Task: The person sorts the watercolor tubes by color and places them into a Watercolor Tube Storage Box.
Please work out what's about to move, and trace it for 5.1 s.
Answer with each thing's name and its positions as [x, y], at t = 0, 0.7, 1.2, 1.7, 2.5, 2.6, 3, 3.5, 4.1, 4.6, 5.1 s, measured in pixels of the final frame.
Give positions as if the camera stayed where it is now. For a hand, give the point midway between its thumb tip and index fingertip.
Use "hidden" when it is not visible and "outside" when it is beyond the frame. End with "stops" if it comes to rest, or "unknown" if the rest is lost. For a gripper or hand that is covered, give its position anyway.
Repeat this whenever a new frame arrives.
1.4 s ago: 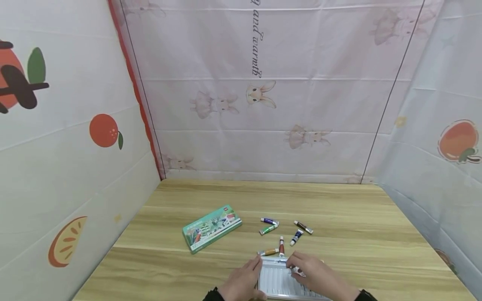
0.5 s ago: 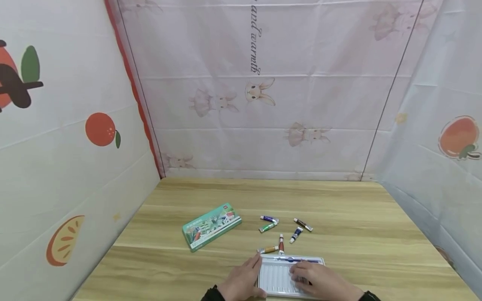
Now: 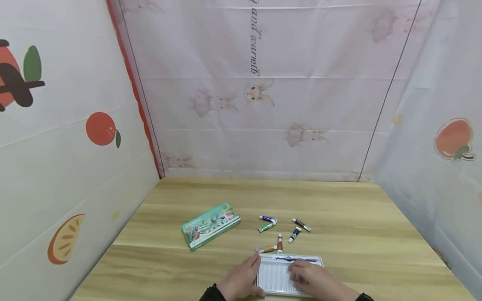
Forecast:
yellow ochre paint tube: [268, 249] [268, 249] [265, 254] [274, 245] [281, 253] [281, 254] [283, 260] [286, 273] [292, 254] [290, 273] [291, 277]
right hand: [286, 280] [276, 246] [266, 252] [273, 253] [277, 254] [277, 256] [277, 264] [281, 276] [286, 257] [284, 275] [285, 286]

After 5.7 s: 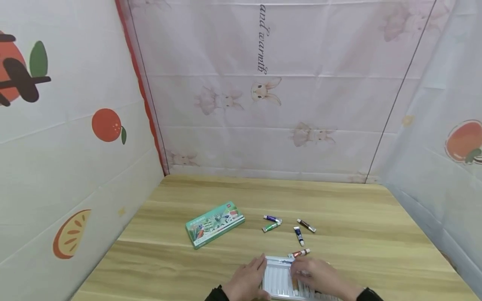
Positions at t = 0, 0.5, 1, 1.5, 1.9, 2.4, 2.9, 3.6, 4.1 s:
red-brown paint tube: [300, 253] [297, 250] [305, 256] [303, 257] [298, 258] [293, 263] [290, 272] [290, 286] [291, 286]
right hand: [289, 276] [296, 255] [298, 256] [297, 257] [292, 259] [285, 264] [282, 274] [284, 286] [285, 287]

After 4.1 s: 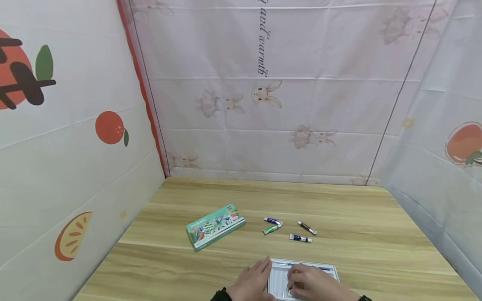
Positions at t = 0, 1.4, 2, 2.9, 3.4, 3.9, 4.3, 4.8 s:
dark blue paint tube: [300, 238] [300, 238] [300, 238] [313, 251] [315, 253] [321, 253] [318, 248] [301, 255]
right hand: [286, 289] [289, 287] [302, 258] [314, 251] [312, 253] [314, 253] [310, 248] [292, 256]

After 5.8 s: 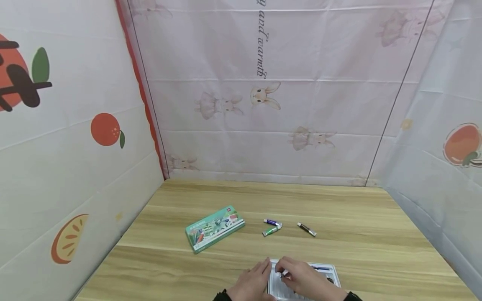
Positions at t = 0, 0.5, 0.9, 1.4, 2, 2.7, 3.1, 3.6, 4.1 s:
dark blue paint tube: [284, 276] [286, 279] [289, 276] [294, 268] [287, 286] [288, 288] [287, 282] stops
dark brown paint tube: [307, 229] [307, 229] [307, 229] [307, 229] [307, 229] [307, 229] [307, 229] [306, 234] [310, 246]
right hand: [275, 275] [279, 281] [281, 279] [283, 269] [280, 286] [280, 289] [293, 249] [305, 241] [311, 254]

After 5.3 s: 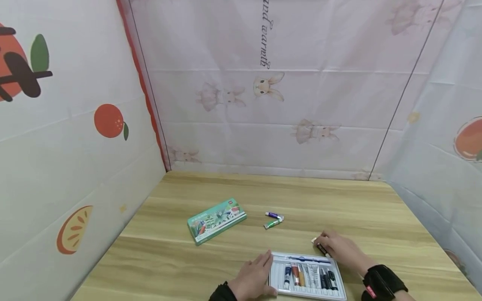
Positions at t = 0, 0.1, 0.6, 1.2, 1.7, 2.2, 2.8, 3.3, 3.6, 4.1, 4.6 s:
dark brown paint tube: [321, 247] [324, 248] [326, 249] [294, 279] [302, 280] [305, 270] [312, 273] [315, 274] [316, 274] [312, 267] [294, 270]
right hand: [315, 245] [318, 246] [321, 250] [280, 278] [287, 283] [289, 272] [299, 274] [309, 275] [306, 274] [305, 268] [289, 269]

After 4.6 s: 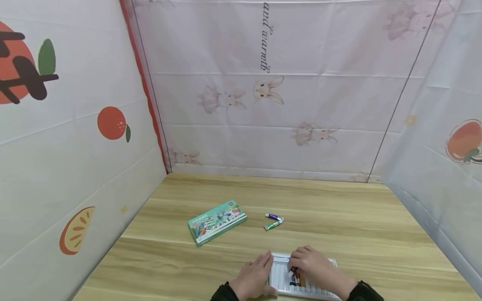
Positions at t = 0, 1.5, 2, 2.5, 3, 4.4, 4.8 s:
green paint tube: [273, 225] [273, 225] [279, 236] [290, 237] [288, 245] hidden [283, 273]
right hand: [289, 269] [277, 234] [276, 234] [288, 237] [281, 247] [275, 278] [274, 256]

